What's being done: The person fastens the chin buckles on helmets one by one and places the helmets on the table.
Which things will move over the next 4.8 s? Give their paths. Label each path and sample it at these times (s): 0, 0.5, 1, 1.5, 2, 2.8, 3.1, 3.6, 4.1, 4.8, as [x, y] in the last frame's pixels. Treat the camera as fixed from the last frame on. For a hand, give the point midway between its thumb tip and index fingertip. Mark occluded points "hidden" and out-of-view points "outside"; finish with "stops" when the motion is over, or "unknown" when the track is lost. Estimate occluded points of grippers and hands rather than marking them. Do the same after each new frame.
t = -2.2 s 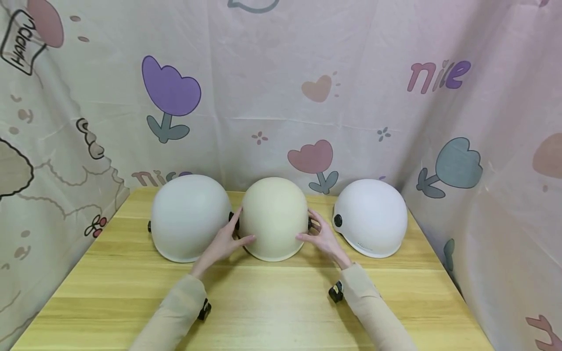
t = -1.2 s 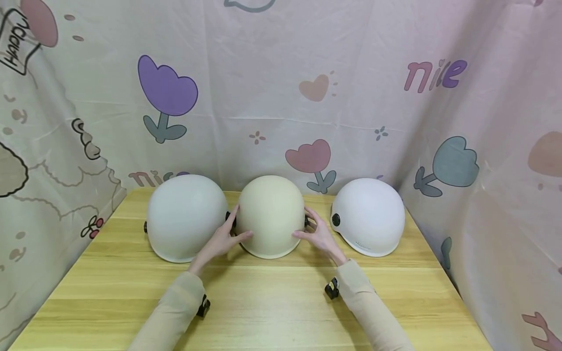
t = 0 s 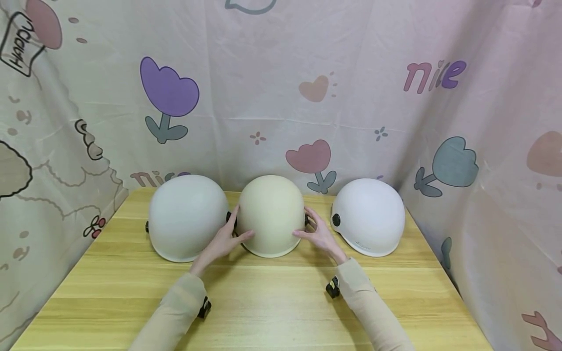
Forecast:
left hand: [238, 218] [236, 220] [232, 221] [234, 224] [261, 225] [312, 221] [325, 217] [333, 217] [338, 214] [333, 215]
right hand: [294, 219] [298, 218] [304, 215] [315, 210] [340, 202] [373, 196] [377, 197] [382, 199] [380, 203] [377, 206]

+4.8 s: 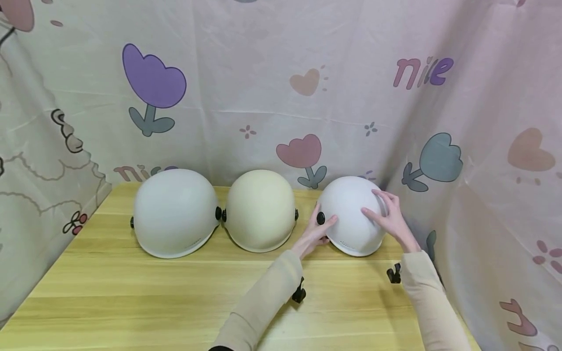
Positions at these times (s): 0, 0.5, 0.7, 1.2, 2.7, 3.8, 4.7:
left hand: [324, 210] [322, 210] [321, 209] [319, 207] [319, 194] [319, 198] [319, 209]

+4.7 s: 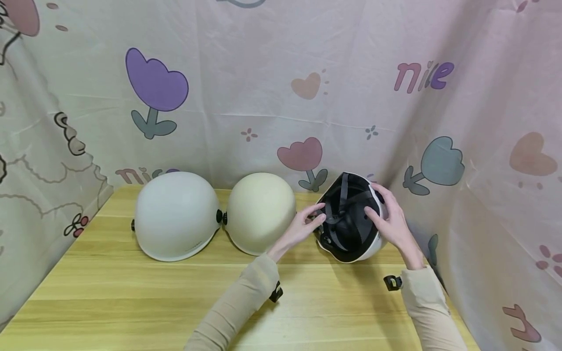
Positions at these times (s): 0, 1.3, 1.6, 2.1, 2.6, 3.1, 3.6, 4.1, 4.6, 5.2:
left hand: [320, 211] [318, 222] [313, 223] [311, 214] stops
right hand: [366, 198] [378, 201] [379, 206] [381, 217] [379, 223] [376, 224] [373, 222] [366, 215] [357, 208] [351, 213]

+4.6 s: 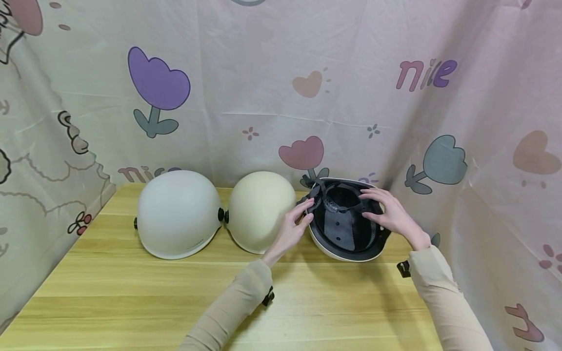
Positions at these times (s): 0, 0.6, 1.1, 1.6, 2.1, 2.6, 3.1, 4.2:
right hand: [358, 207] [352, 212] [352, 216] [347, 216] [358, 201] [374, 206] [365, 206] [364, 217]

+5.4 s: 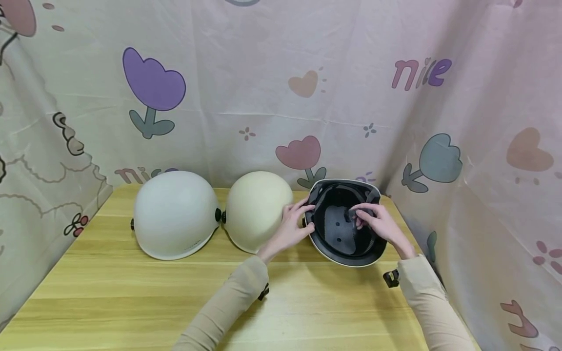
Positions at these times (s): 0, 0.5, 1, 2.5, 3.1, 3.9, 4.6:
left hand: [309, 216] [308, 215] [308, 217] [300, 211] [292, 206] [316, 209] [327, 219]
right hand: [350, 213] [352, 213] [348, 219] [364, 212] [369, 211] [365, 211] [361, 213]

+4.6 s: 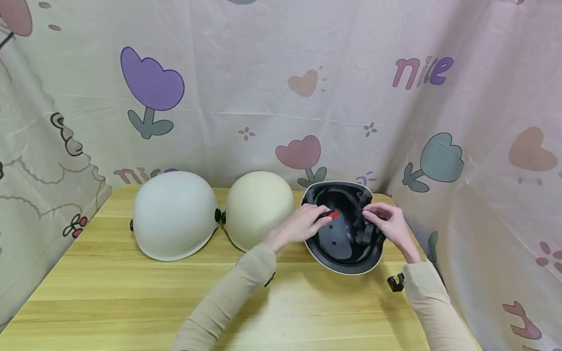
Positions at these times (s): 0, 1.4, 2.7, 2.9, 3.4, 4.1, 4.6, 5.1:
right hand: [361, 213] [347, 210] [338, 212] [337, 212] [338, 215] [338, 218] stops

